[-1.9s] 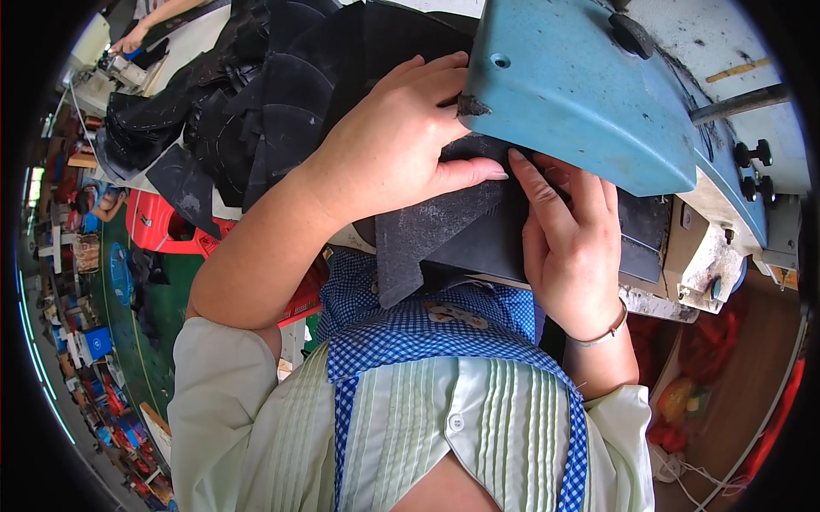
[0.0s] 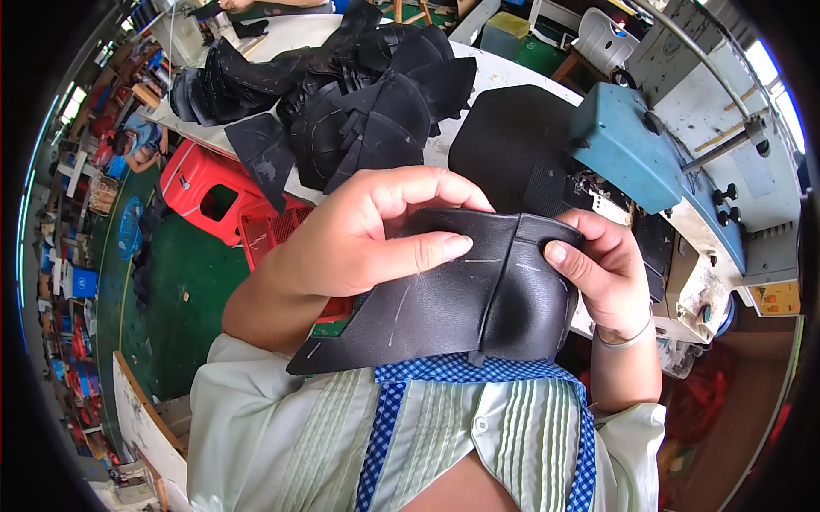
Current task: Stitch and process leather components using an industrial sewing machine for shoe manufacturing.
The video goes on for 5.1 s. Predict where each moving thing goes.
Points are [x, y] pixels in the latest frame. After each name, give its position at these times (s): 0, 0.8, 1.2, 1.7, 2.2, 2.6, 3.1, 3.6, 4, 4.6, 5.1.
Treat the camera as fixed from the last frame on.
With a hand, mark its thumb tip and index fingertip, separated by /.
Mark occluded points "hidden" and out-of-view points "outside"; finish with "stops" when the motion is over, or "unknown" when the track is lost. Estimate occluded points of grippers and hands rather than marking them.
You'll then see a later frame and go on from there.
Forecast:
black leather shoe upper: [468, 288] [471, 325] [433, 319] [428, 265] [485, 268] hidden hidden hidden hidden hidden hidden
black leather shoe upper: [384, 131] [384, 131] [384, 131] [387, 167] [367, 153] [476, 266] [525, 245] [531, 234] [532, 237] [520, 226] [517, 219]
left hand: [461, 248]/[489, 215] [491, 274]/[496, 274] [377, 255]/[389, 256] [365, 167]/[347, 157] [342, 128]/[345, 124] [492, 229]/[525, 183] [529, 240]/[553, 195] [540, 226]/[554, 184] [538, 225]/[562, 182] [534, 206]/[557, 173] [540, 198]/[554, 180]
right hand: [545, 250]/[534, 242] [516, 287]/[526, 268] [469, 308]/[462, 276] [447, 303]/[440, 299] [560, 295]/[549, 274] [558, 273]/[550, 228] [574, 243]/[569, 203] [579, 232]/[571, 203] stops

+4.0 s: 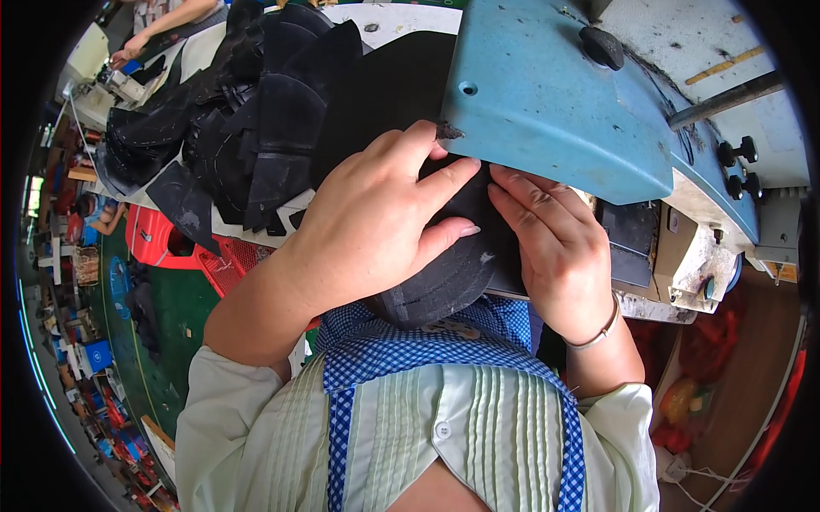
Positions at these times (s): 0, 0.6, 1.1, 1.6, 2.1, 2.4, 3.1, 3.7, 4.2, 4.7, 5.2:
black leather shoe upper: [442, 256] [423, 244] [417, 235] [415, 225] [415, 217] [416, 214] [416, 214] [413, 195] [410, 168] [395, 130] [351, 239]
left hand: [457, 227]/[479, 163] [448, 202]/[468, 151] [452, 191]/[467, 161] [441, 200]/[456, 155] [442, 186]/[460, 147] [442, 185]/[462, 156] [459, 203]/[472, 186] [473, 205]/[472, 162] [473, 186]/[468, 142] [454, 156]/[448, 94] [242, 235]/[286, 235]
right hand: [521, 225]/[500, 190] [523, 219]/[502, 187] [523, 217]/[502, 189] [529, 227]/[505, 193] [530, 218]/[504, 179] [530, 214]/[501, 176] [531, 210]/[506, 176] [530, 209]/[503, 168] [535, 209]/[504, 167] [531, 207]/[512, 180] [451, 282]/[415, 241]

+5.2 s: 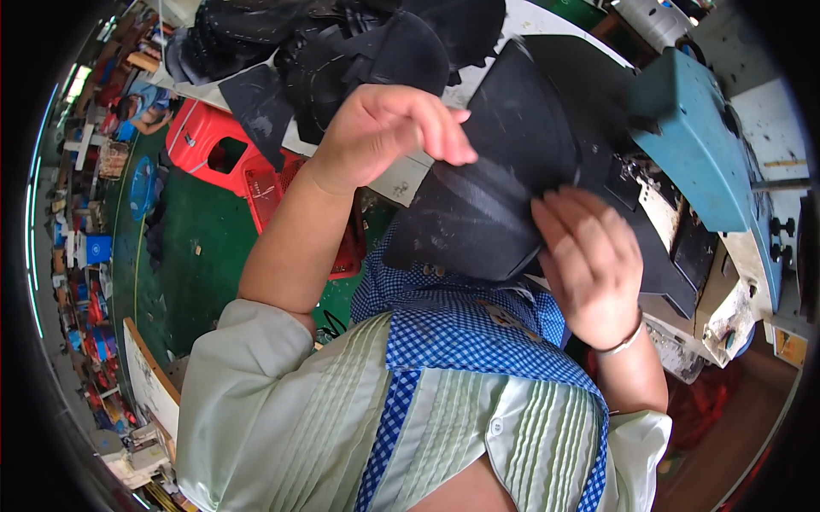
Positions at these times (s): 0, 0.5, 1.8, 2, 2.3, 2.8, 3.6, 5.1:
black leather shoe upper: [487, 186] [510, 246] [499, 243] [499, 243] [499, 243] hidden hidden hidden
black leather shoe upper: [407, 64] [407, 82] [419, 60] [414, 82] [420, 99] [511, 276] [552, 233] [543, 204]
left hand: [404, 130]/[429, 156] [393, 89]/[370, 76] [397, 59]/[375, 48] [392, 72]/[378, 67] [416, 92]/[406, 70] [443, 296]/[518, 111] [555, 208]/[587, 180] [572, 180]/[596, 160]
right hand: [553, 259]/[544, 208] [575, 253]/[573, 235] [542, 299]/[539, 281] [526, 292]/[523, 270] [563, 263]/[546, 282] [589, 275]/[594, 233] [616, 232]/[613, 189] [622, 231]/[617, 196]

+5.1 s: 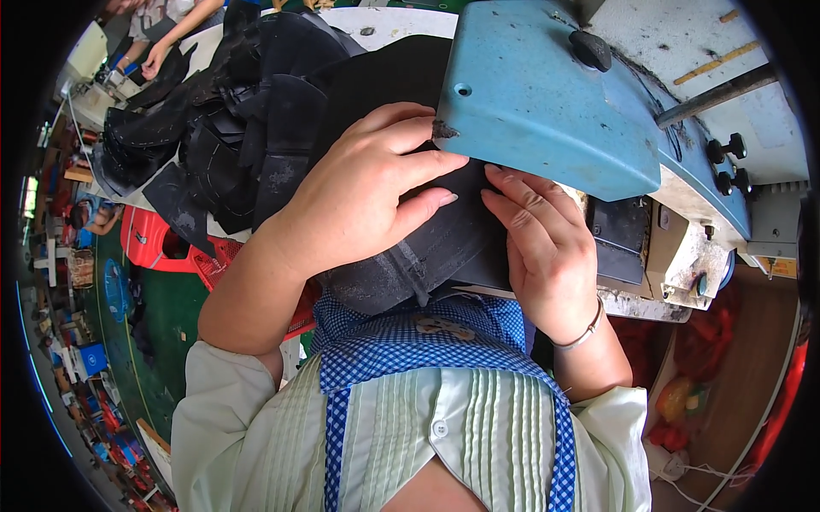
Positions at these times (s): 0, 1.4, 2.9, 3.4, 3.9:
black leather shoe upper: [416, 230] [425, 237] [409, 169] [394, 187] [366, 307]
left hand: [438, 196]/[457, 164] [446, 209]/[464, 184] [467, 180]/[463, 131] [420, 262]/[435, 149] [366, 315]/[385, 295]
right hand: [517, 224]/[493, 192] [518, 220]/[498, 194] [523, 214]/[496, 169] [539, 217]/[541, 204] [434, 323]/[430, 247]

